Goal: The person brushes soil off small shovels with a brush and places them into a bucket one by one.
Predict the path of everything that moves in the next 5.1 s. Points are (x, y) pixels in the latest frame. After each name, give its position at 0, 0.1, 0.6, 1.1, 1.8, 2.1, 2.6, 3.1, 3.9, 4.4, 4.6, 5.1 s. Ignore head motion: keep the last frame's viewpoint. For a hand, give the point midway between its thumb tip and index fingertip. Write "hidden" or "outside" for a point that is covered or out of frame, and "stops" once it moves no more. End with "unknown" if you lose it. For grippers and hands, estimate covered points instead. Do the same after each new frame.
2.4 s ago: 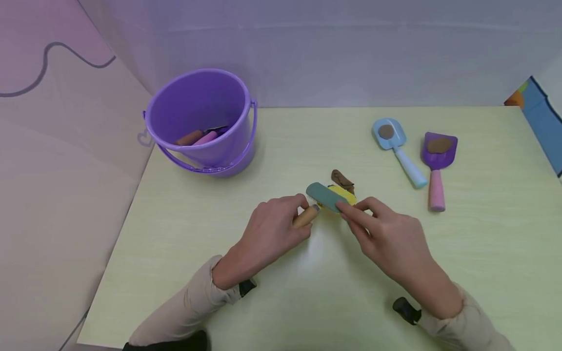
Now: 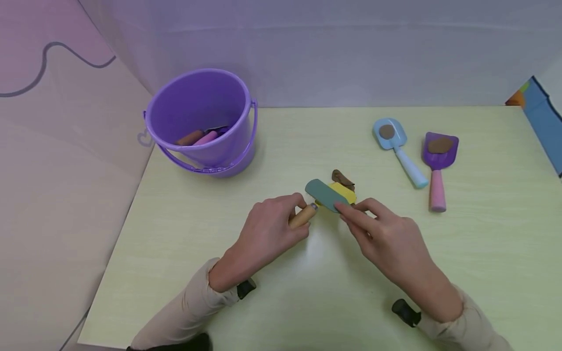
green brush: (337, 203) (338, 202) (343, 200) (346, 200) (349, 199) (354, 198) (358, 196) (353, 193) (332, 207) (339, 203) (346, 198) (354, 198)
right hand: (337, 213) (338, 212) (344, 214) (347, 212) (353, 209) (356, 208) (361, 205) (355, 205) (332, 219) (340, 216) (346, 212) (354, 210)

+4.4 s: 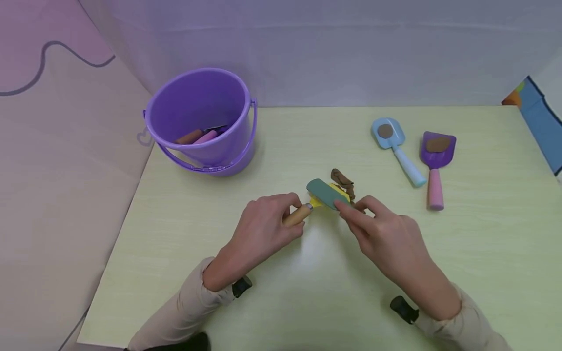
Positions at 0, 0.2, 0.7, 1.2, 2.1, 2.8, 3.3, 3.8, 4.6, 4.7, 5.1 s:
yellow shovel with wooden handle: (314, 204) (313, 202) (309, 202) (308, 203) (303, 195) (311, 204) (308, 202) (305, 199) (303, 195) (303, 194) (289, 181)
green brush: (338, 201) (346, 196) (353, 197) (357, 196) (362, 194) (344, 193) (350, 192) (355, 194) (359, 197) stops
brown soil clump: hidden hidden hidden hidden hidden (330, 198) (323, 189) (326, 186) (348, 180) (352, 181) (361, 180)
left hand: (296, 220) (295, 220) (292, 219) (291, 218) (287, 213) (295, 219) (291, 218) (288, 216) (287, 212) (286, 211) (272, 200)
right hand: (340, 214) (345, 210) (353, 208) (358, 205) (364, 204) (347, 204) (351, 205) (355, 205) (360, 207) stops

